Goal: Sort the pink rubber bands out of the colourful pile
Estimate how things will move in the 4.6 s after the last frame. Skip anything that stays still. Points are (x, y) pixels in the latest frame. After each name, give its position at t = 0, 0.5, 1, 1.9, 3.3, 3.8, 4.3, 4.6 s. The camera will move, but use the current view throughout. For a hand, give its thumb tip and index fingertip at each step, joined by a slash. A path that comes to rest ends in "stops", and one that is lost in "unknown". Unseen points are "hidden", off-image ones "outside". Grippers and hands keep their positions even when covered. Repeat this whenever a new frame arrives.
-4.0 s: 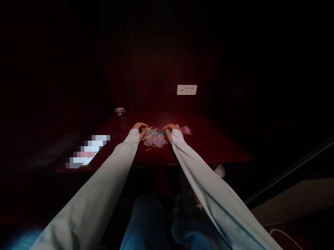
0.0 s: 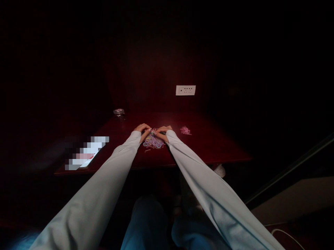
pink rubber band: (153, 130) (165, 129) (187, 128) hidden hidden hidden hidden hidden
left hand: (150, 129)/(149, 131) (146, 126)/(148, 129) (147, 128)/(149, 131) (140, 121)/(147, 124) (146, 129)/(146, 132) (151, 131)/(149, 134) (150, 130)/(149, 134) (149, 128)/(149, 132)
right hand: (152, 132)/(153, 133) (165, 128)/(166, 129) (188, 125)/(189, 128) (150, 148)/(150, 130) (152, 136)/(152, 134) (152, 135)/(152, 134) (152, 134)/(152, 132) (156, 129)/(153, 129)

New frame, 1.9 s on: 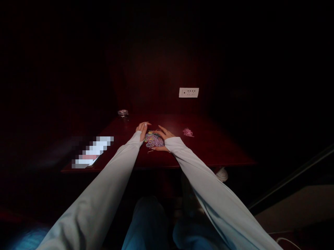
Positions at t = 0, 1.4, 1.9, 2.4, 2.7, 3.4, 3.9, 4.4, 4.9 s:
pink rubber band: hidden hidden (156, 132) (155, 131) (156, 130) (156, 131) (157, 132) (158, 131) (179, 125)
left hand: (144, 123)/(150, 125) (149, 130)/(149, 133) (154, 132)/(152, 135) (153, 131)/(152, 135) (152, 130)/(152, 134) stops
right hand: (153, 149)/(153, 131) (155, 137)/(155, 135) (155, 136)/(155, 135) (155, 135)/(155, 134) (159, 131)/(156, 131) (155, 132)/(156, 135) (157, 131)/(157, 135) (157, 131)/(157, 134) (181, 124)/(181, 127)

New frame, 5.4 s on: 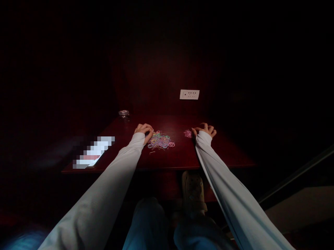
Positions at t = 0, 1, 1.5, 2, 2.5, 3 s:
left hand: (152, 130)/(152, 134) (144, 122)/(146, 134) (147, 125)/(148, 136) (147, 130)/(149, 133) (148, 130)/(149, 133) (148, 128)/(148, 129)
right hand: (193, 128)/(194, 130) (155, 136)/(153, 137) (164, 128)/(160, 133) (166, 126)/(160, 133) (172, 124)/(167, 133) (168, 124)/(165, 140)

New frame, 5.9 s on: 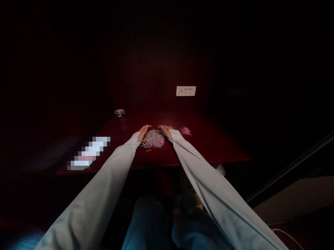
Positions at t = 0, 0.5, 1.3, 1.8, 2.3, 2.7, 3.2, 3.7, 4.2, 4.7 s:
right hand: (160, 127)/(157, 127) (156, 143)/(154, 132) (155, 131)/(157, 130) (157, 129)/(158, 132) (155, 133)/(156, 136) (161, 129)/(159, 128) (164, 126)/(164, 126) (160, 126)/(156, 126) (160, 129)/(158, 131) (153, 136)/(154, 137)

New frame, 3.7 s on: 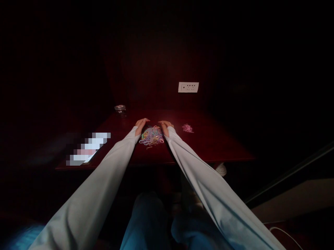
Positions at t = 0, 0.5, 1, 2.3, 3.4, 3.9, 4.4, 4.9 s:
pink rubber band: hidden hidden hidden (155, 136) (156, 128) (155, 128) stops
left hand: (145, 118)/(150, 121) (152, 136)/(154, 135) (148, 128)/(150, 127) (153, 136)/(151, 135) (153, 129)/(153, 131) (153, 129)/(153, 131) (154, 129)/(153, 131) (151, 128)/(151, 130)
right hand: (161, 123)/(157, 123) (161, 126)/(158, 127) (154, 133)/(155, 134) (153, 138)/(154, 136) (155, 130)/(156, 131) stops

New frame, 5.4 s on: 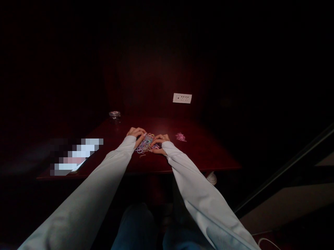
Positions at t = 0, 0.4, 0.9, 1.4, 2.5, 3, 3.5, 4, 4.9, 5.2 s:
pink rubber band: (145, 134) (145, 134) (145, 135) (145, 136) (148, 140) (149, 139) (147, 137) (143, 134) stops
left hand: (145, 134)/(144, 139) (146, 134)/(145, 139) (146, 135)/(145, 139) (146, 136)/(145, 140) (149, 140)/(148, 140) (151, 140)/(150, 141) (147, 138)/(146, 142) (143, 132)/(143, 136) (144, 134)/(144, 138) (145, 135)/(144, 139)

